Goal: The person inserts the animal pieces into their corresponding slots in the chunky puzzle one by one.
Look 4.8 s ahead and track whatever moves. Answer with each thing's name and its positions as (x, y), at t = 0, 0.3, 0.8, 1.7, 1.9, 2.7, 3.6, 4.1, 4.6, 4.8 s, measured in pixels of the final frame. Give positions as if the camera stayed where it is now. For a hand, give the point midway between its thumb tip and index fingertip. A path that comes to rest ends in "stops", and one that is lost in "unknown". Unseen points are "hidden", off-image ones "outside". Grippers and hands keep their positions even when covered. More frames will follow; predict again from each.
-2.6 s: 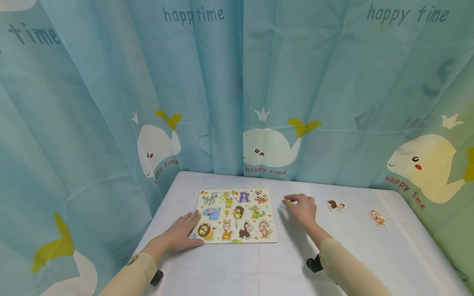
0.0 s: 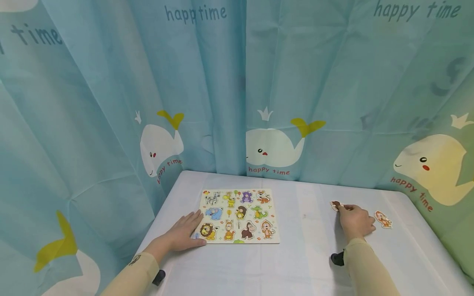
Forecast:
brown ostrich puzzle piece: (338, 206) (338, 206) (338, 206) (338, 206) (337, 204) (316, 197) (282, 203) (268, 210) (255, 220) (252, 224)
right hand: (347, 210) (346, 209) (347, 209) (347, 208) (347, 206) (320, 195) (284, 203) (271, 210) (258, 219) (254, 223)

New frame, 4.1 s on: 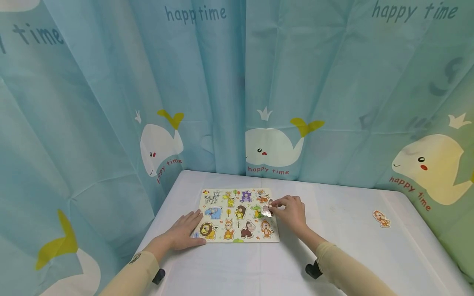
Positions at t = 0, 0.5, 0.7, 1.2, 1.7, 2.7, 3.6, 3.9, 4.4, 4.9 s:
brown ostrich puzzle piece: (267, 209) (255, 220) (251, 224) (248, 228) stops
right hand: (271, 209) (257, 218) (254, 222) (249, 227) (248, 229) (248, 231) (248, 231) (248, 231) (248, 232) (258, 223)

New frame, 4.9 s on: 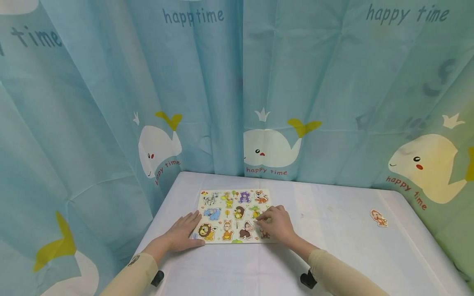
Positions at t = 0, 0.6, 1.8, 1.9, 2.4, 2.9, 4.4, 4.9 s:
right hand: (257, 223) (270, 213) (294, 205) (299, 205) (318, 206) (335, 210) (388, 222) (384, 220)

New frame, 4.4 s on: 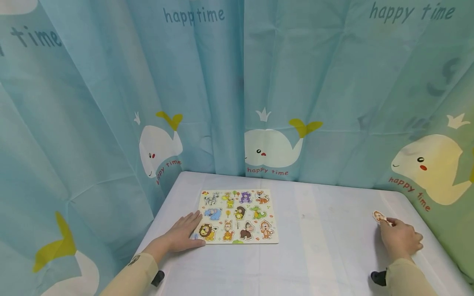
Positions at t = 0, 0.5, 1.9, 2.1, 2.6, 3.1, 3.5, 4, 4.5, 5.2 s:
orange monkey puzzle piece: (381, 218) (380, 217) (375, 218) (375, 218) (375, 218) (376, 218) (362, 215) (337, 208) (314, 206) (294, 211)
right hand: (390, 223) (387, 221) (383, 223) (383, 223) (383, 222) (384, 221) (370, 216) (343, 209) (317, 207) (296, 212)

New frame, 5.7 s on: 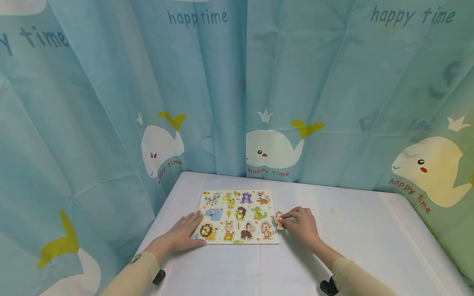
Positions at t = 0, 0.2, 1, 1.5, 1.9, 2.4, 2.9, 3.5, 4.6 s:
orange monkey puzzle piece: (279, 220) (275, 223) (267, 228) stops
right hand: (282, 221) (277, 224) (269, 230) (268, 232) (267, 232) (267, 232) (266, 232) (266, 233) (283, 225)

